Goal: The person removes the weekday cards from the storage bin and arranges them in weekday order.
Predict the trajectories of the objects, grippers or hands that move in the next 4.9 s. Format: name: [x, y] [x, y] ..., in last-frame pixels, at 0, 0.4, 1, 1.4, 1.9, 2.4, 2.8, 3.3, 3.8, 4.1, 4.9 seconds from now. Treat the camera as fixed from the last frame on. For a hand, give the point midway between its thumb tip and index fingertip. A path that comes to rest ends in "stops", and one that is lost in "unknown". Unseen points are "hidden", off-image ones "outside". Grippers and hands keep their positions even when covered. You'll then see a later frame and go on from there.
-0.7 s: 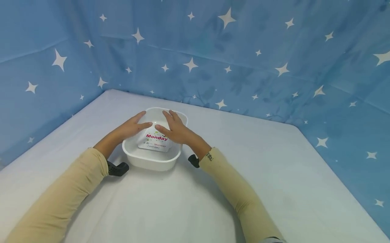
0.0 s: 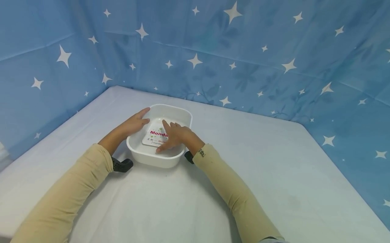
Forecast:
Monday card: [158, 136] [158, 136] [158, 136] [158, 137] [157, 137] [157, 136] [157, 134] [158, 134] [170, 124] [178, 117] [206, 121]
right hand: [163, 134] [164, 135] [165, 136] [165, 136] [164, 137] [162, 136] [162, 133] [162, 133] [173, 123] [183, 118] [212, 121]

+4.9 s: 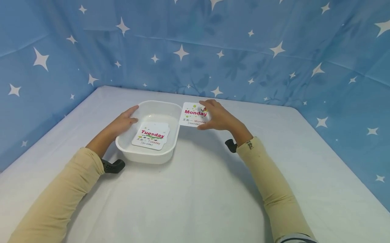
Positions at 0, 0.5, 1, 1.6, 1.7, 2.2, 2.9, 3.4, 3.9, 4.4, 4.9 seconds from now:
Monday card: [195, 115] [197, 119] [198, 125] [198, 128] [198, 129] [198, 129] stops
right hand: [201, 114] [203, 117] [203, 124] [203, 127] [204, 128] [203, 132] [203, 134] [203, 134] [203, 133] [176, 107] [154, 127]

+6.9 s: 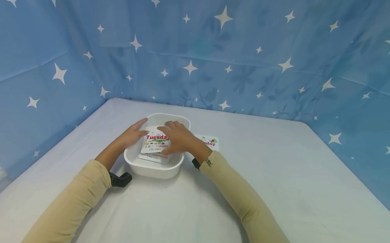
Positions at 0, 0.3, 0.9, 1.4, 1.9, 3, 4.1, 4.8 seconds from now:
Tuesday card: [157, 140] [164, 132] [192, 126] [219, 138] [235, 147] [238, 151] [237, 149] [236, 148]
right hand: [162, 140] [170, 133] [199, 128] [229, 140] [244, 148] [247, 152] stops

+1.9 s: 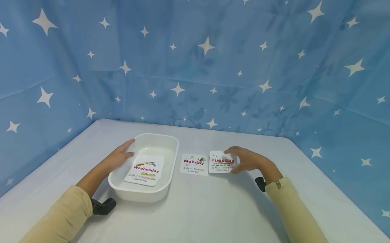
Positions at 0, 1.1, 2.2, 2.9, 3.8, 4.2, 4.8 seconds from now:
right hand: [231, 163] [234, 167] [232, 168] [232, 166] [204, 142] [158, 146] [150, 165]

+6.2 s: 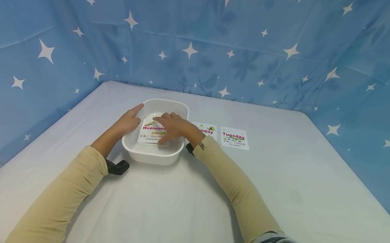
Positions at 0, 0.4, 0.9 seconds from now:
Wednesday card: [153, 131] [154, 129] [178, 110]
right hand: [158, 131] [159, 129] [180, 114]

